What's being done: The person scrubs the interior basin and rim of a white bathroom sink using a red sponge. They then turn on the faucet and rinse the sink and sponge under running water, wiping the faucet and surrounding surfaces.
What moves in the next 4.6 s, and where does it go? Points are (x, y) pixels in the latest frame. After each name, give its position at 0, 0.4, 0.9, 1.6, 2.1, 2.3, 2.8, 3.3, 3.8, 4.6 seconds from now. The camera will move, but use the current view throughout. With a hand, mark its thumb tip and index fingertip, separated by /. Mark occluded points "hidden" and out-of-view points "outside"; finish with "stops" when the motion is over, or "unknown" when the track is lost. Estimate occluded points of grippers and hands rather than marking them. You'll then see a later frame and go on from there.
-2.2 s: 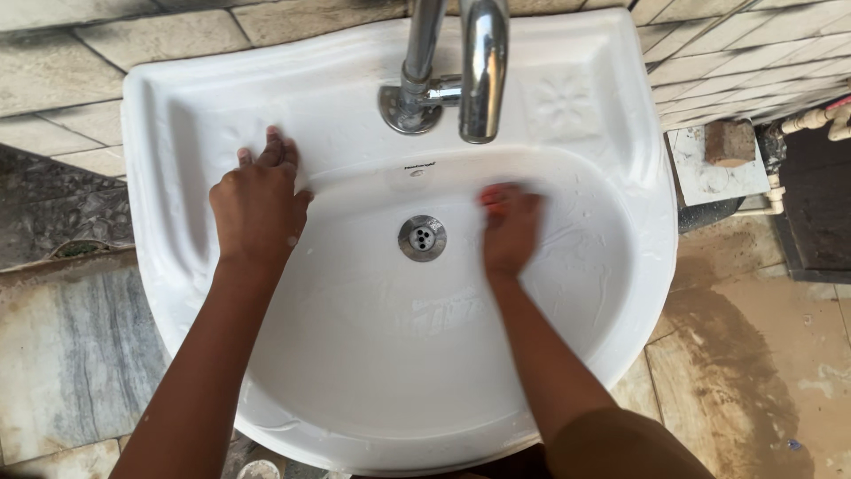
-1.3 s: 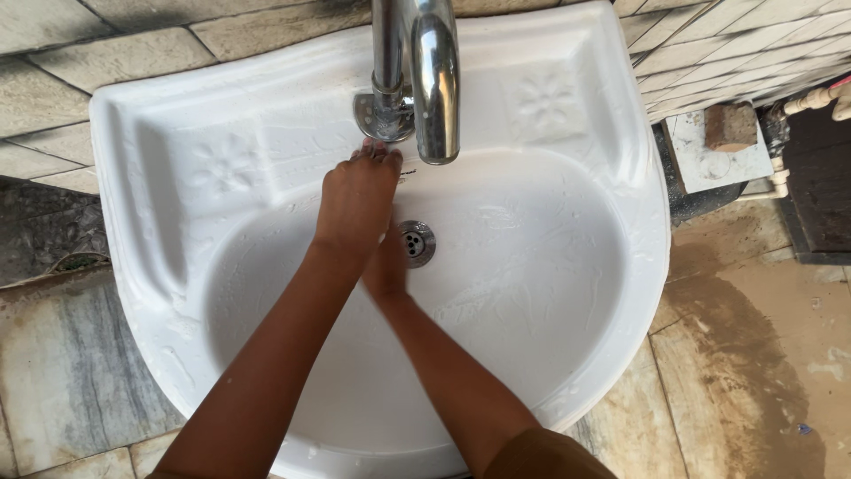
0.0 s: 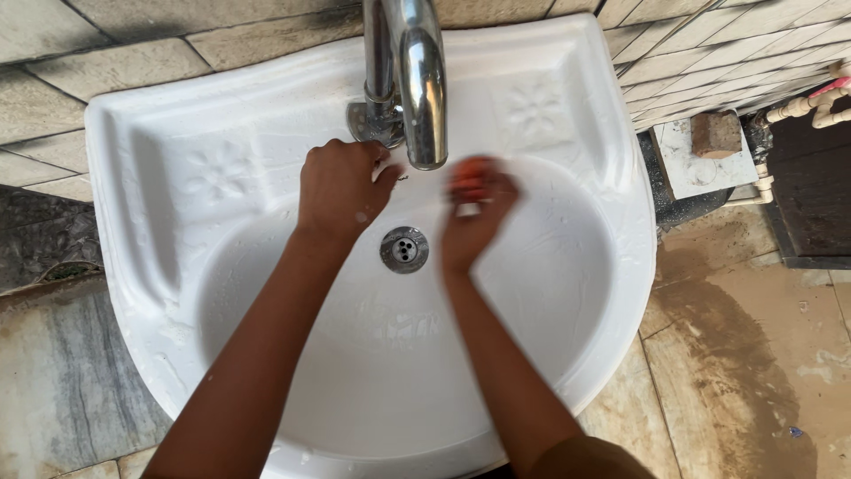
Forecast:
red sponge: (469, 180) (500, 188) (479, 188) (538, 178) (550, 197) (559, 208) (593, 209) (598, 229) (560, 205) (584, 220)
left hand: (390, 170)/(381, 160) (390, 141)/(387, 135) (452, 135)/(407, 138) (389, 146)/(390, 141) (530, 222)/(502, 196) (559, 200)/(526, 187) (583, 218)/(577, 181) (583, 237)/(589, 198) (554, 229)/(556, 203) (588, 234)/(593, 220)
right hand: (498, 177)/(493, 172) (487, 188)/(493, 172) (474, 199)/(490, 170) (524, 185)/(545, 167) (550, 211)/(560, 177) (598, 194)/(603, 157) (587, 171)/(635, 112) (586, 174)/(635, 116) stops

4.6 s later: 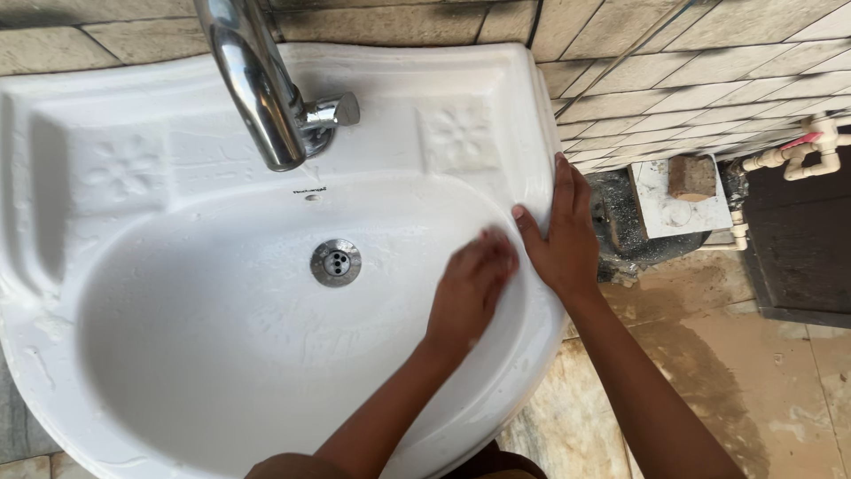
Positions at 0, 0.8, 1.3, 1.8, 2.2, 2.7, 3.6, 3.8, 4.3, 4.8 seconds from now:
red sponge: (501, 253) (465, 186) (488, 219) (495, 267) (446, 219) (459, 209) (452, 242) (401, 234) (473, 234) (424, 243)
left hand: (504, 268)/(509, 254) (478, 197)/(457, 175) (490, 233)/(481, 199) (484, 283)/(491, 254) (448, 224)/(441, 211) (454, 225)/(446, 210) (450, 261)/(448, 228) (407, 241)/(393, 225) (470, 234)/(456, 223) (430, 253)/(415, 233)
right hand: (516, 207)/(565, 156) (517, 206)/(567, 152) (556, 193)/(559, 160) (546, 192)/(561, 162) (540, 191)/(562, 160) (534, 195)/(567, 161) (534, 192)/(568, 158) (533, 193)/(568, 160) (531, 198)/(567, 163) (516, 203)/(571, 160)

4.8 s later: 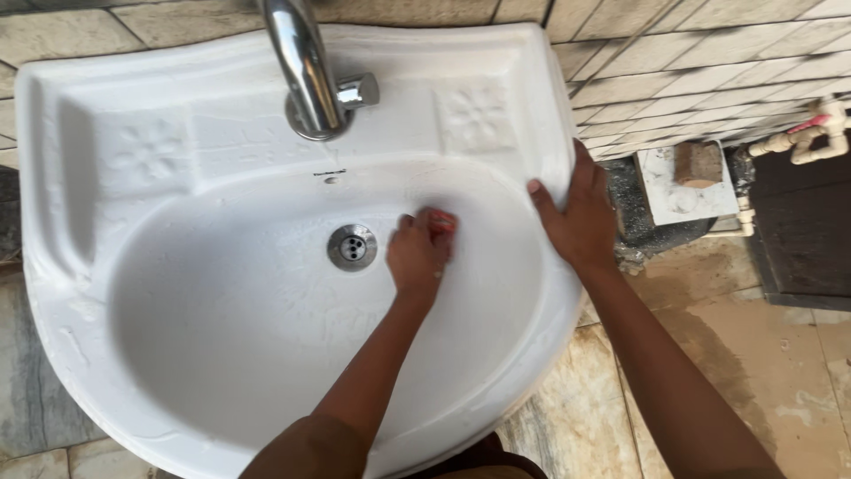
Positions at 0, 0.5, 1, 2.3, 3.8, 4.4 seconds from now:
red sponge: (439, 226) (412, 235) (444, 248) (392, 323) (420, 356) (396, 277)
left hand: (446, 236)/(430, 217) (414, 246)/(415, 228) (441, 246)/(448, 258) (401, 321)/(399, 323) (228, 384)/(231, 373) (229, 387)/(233, 375)
right hand: (531, 183)/(584, 140) (533, 190)/(587, 144) (532, 192)/(586, 148) (457, 345)/(422, 284) (420, 365)/(415, 357) (390, 284)/(400, 270)

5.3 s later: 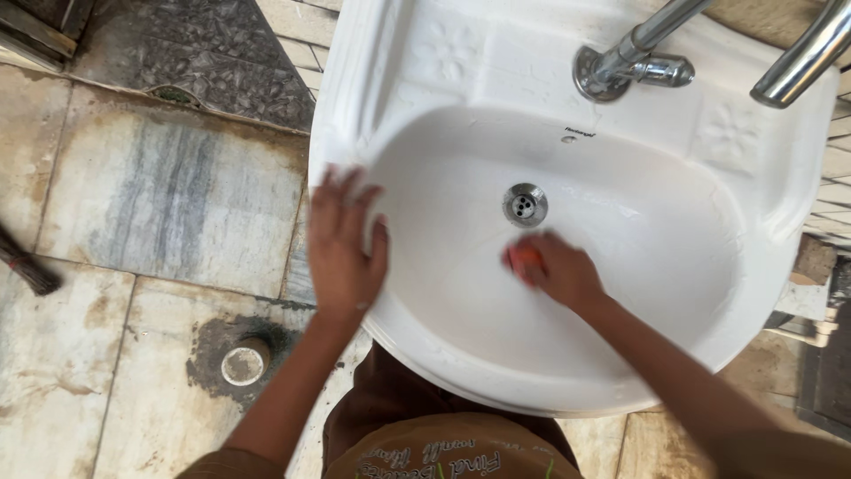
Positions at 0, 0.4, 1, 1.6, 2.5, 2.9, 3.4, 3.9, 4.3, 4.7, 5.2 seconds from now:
red sponge: (523, 259) (515, 286) (462, 215) (412, 271) (414, 217) (475, 197) (486, 197) (466, 173) (482, 178) (528, 172) (528, 161)
left hand: (376, 213)/(377, 186) (371, 213)/(360, 167) (363, 203)/(360, 165) (353, 205)/(363, 166) (361, 205)/(371, 164) (360, 208)/(372, 166) (357, 209)/(370, 166) (358, 211)/(372, 163) (363, 207)/(370, 167) (429, 126)/(440, 104) (440, 126)/(468, 100)
right hand: (526, 261)/(523, 261) (508, 291)/(504, 291) (459, 214)/(449, 212) (419, 261)/(415, 251) (413, 226)/(410, 204) (472, 200)/(477, 185) (483, 194)/(484, 183) (455, 160)/(466, 164) (480, 172)/(497, 167) (552, 173)/(540, 165) (514, 173)/(524, 151)

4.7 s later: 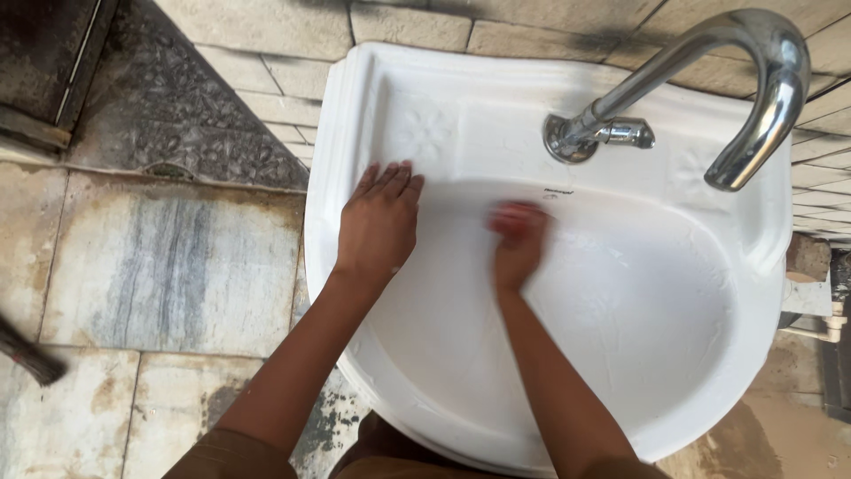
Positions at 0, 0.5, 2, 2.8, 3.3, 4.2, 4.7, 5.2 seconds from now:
red sponge: (512, 220) (510, 212) (507, 248) (495, 224) (570, 220) (572, 275) (582, 264) (531, 300)
left hand: (410, 197)/(418, 175) (421, 190)/(445, 163) (417, 189)/(446, 156) (423, 187)/(448, 154) (426, 179)/(448, 151) (444, 355)/(442, 356) (444, 366)/(445, 360) (444, 351)/(447, 351)
right hand: (535, 219)/(523, 212) (498, 224)/(504, 204) (511, 254)/(508, 238) (515, 214)/(490, 219) (569, 221)/(579, 204) (567, 288)/(568, 278) (568, 274)/(563, 261) (527, 314)/(519, 302)

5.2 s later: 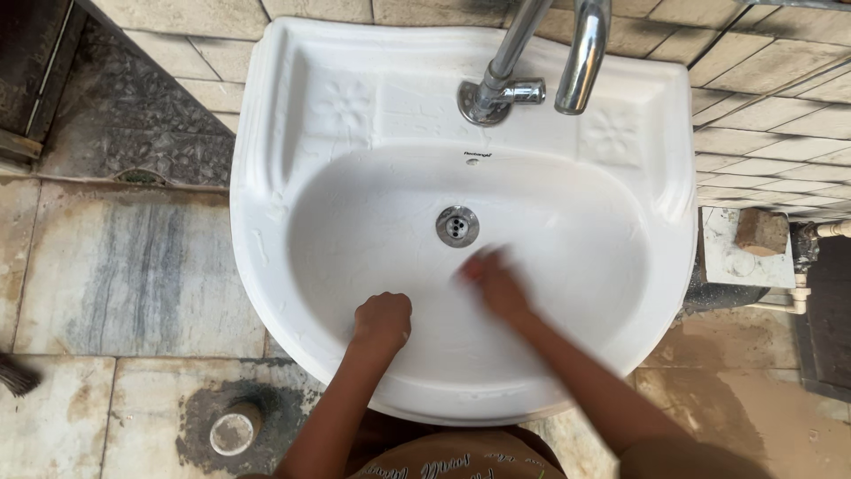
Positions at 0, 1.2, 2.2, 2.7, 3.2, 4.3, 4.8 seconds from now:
red sponge: (475, 269) (510, 346) (334, 261) (327, 262) (303, 293) hidden (314, 352)
left hand: (394, 322)/(399, 322) (410, 356)/(409, 320) (321, 275)/(313, 240) (291, 264)/(287, 231) (213, 271)/(207, 247) (252, 278)/(272, 261) (317, 303)/(334, 292)
right hand: (470, 282)/(464, 272) (511, 366)/(507, 351) (341, 281)/(343, 258) (346, 277)/(337, 252) (308, 322)/(285, 302) (259, 303)/(273, 287) (318, 391)/(319, 377)

